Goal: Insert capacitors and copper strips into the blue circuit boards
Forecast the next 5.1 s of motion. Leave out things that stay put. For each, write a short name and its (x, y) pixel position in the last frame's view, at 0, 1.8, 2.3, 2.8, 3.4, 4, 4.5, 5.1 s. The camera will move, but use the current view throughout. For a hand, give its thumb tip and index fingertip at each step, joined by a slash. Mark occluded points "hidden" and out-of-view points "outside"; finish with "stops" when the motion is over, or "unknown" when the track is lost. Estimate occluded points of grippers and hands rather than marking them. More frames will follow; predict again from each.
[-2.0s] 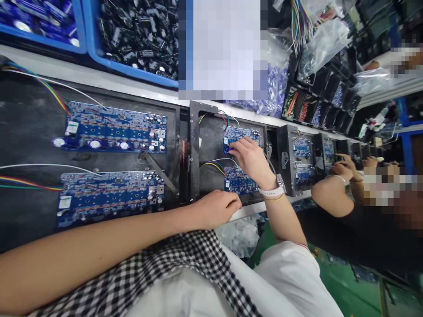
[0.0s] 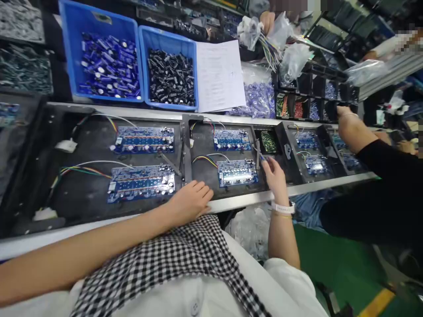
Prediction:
black tray with two blue circuit boards: (228, 158) (302, 151) stops
handful of black capacitors: hidden hidden hidden (169, 57) (113, 167) (128, 167) (134, 169) (136, 170)
left hand: (213, 207)/(207, 200) (174, 85)/(169, 70) (179, 73)/(182, 72) (169, 36)/(176, 36) (129, 152)/(123, 158) (140, 145)/(131, 161) (145, 153)/(150, 153) (148, 154)/(147, 157)

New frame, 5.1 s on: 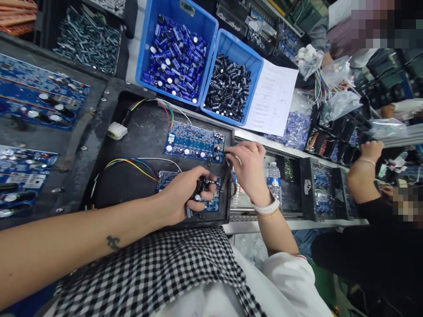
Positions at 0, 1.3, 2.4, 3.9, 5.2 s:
handful of black capacitors: (202, 189) (192, 220) (175, 219) (187, 236) (187, 252)
left hand: (214, 175)/(215, 180) (206, 198)/(213, 204) (190, 196)/(189, 213) (202, 219)/(207, 224) (205, 229)/(213, 234)
right hand: (229, 156)/(220, 154) (227, 163)/(221, 160) (222, 182)/(222, 175) (215, 199)/(212, 195) (218, 215)/(212, 208)

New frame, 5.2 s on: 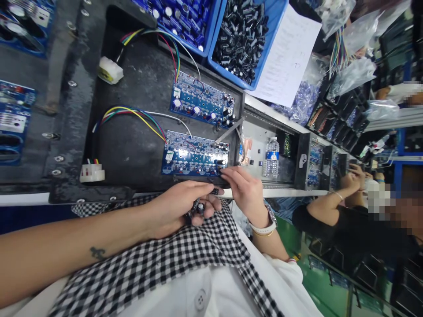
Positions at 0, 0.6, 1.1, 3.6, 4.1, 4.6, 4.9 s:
right hand: (227, 177)/(220, 171) (228, 183)/(217, 173) (235, 168)/(228, 163) (234, 177)/(234, 175) (229, 182)/(224, 177) (247, 168)/(241, 156) (238, 79)/(228, 67)

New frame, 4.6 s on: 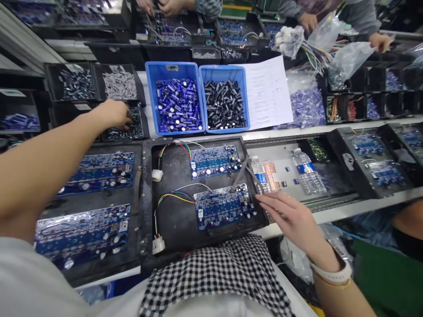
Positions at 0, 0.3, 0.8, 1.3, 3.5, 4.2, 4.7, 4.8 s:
small dark green capacitors: hidden (121, 106) (202, 134) (212, 141) hidden hidden hidden hidden
right hand: (266, 206)/(255, 197) (223, 151)/(214, 148) (209, 132)/(205, 134) (240, 147)/(236, 149) (254, 186)/(248, 187) (241, 249)/(226, 231) (241, 226)/(234, 224) (239, 221)/(232, 219)

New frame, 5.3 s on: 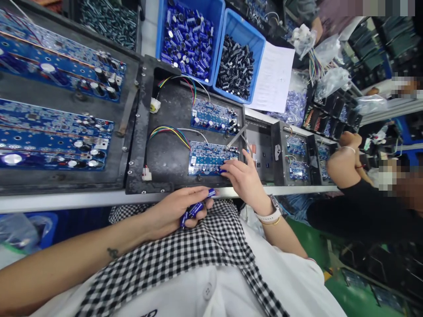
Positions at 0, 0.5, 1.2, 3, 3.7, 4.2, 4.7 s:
handful of blue capacitors: (194, 210) (191, 210) (179, 215) hidden hidden hidden hidden
bunch of copper strips: hidden hidden hidden outside (161, 6) (183, 49) (173, 91)
single copper strip: hidden hidden hidden hidden (203, 63) (222, 110) (207, 112)
left hand: (211, 191)/(213, 199) (204, 191)/(213, 195) (195, 193)/(199, 201) outside (160, 17)/(161, 20) (195, 76)/(195, 80) (194, 105)/(179, 108)
right hand: (224, 172)/(218, 170) (214, 175)/(207, 172) (197, 194)/(190, 186) (220, 155)/(211, 147) (220, 83)/(229, 56) (234, 107)/(226, 111) (221, 110)/(214, 115)

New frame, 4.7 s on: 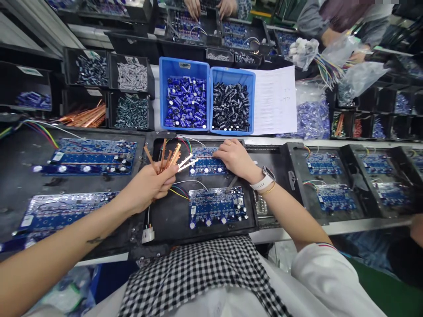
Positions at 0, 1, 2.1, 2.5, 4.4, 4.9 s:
bunch of copper strips: (165, 161) (171, 171) (167, 175) (179, 206) hidden (161, 210)
single copper strip: (206, 158) (208, 159) (209, 159) hidden (215, 158) (215, 158)
single copper strip: hidden hidden hidden (189, 205) (219, 211) (206, 228)
left hand: (184, 166)/(173, 171) (185, 176)/(175, 179) (182, 181)/(179, 185) (196, 207)/(189, 212) unknown
right hand: (219, 154)/(214, 158) (211, 162)/(206, 162) (210, 163)/(208, 169) (209, 201)/(196, 200) (232, 212)/(221, 216) unknown

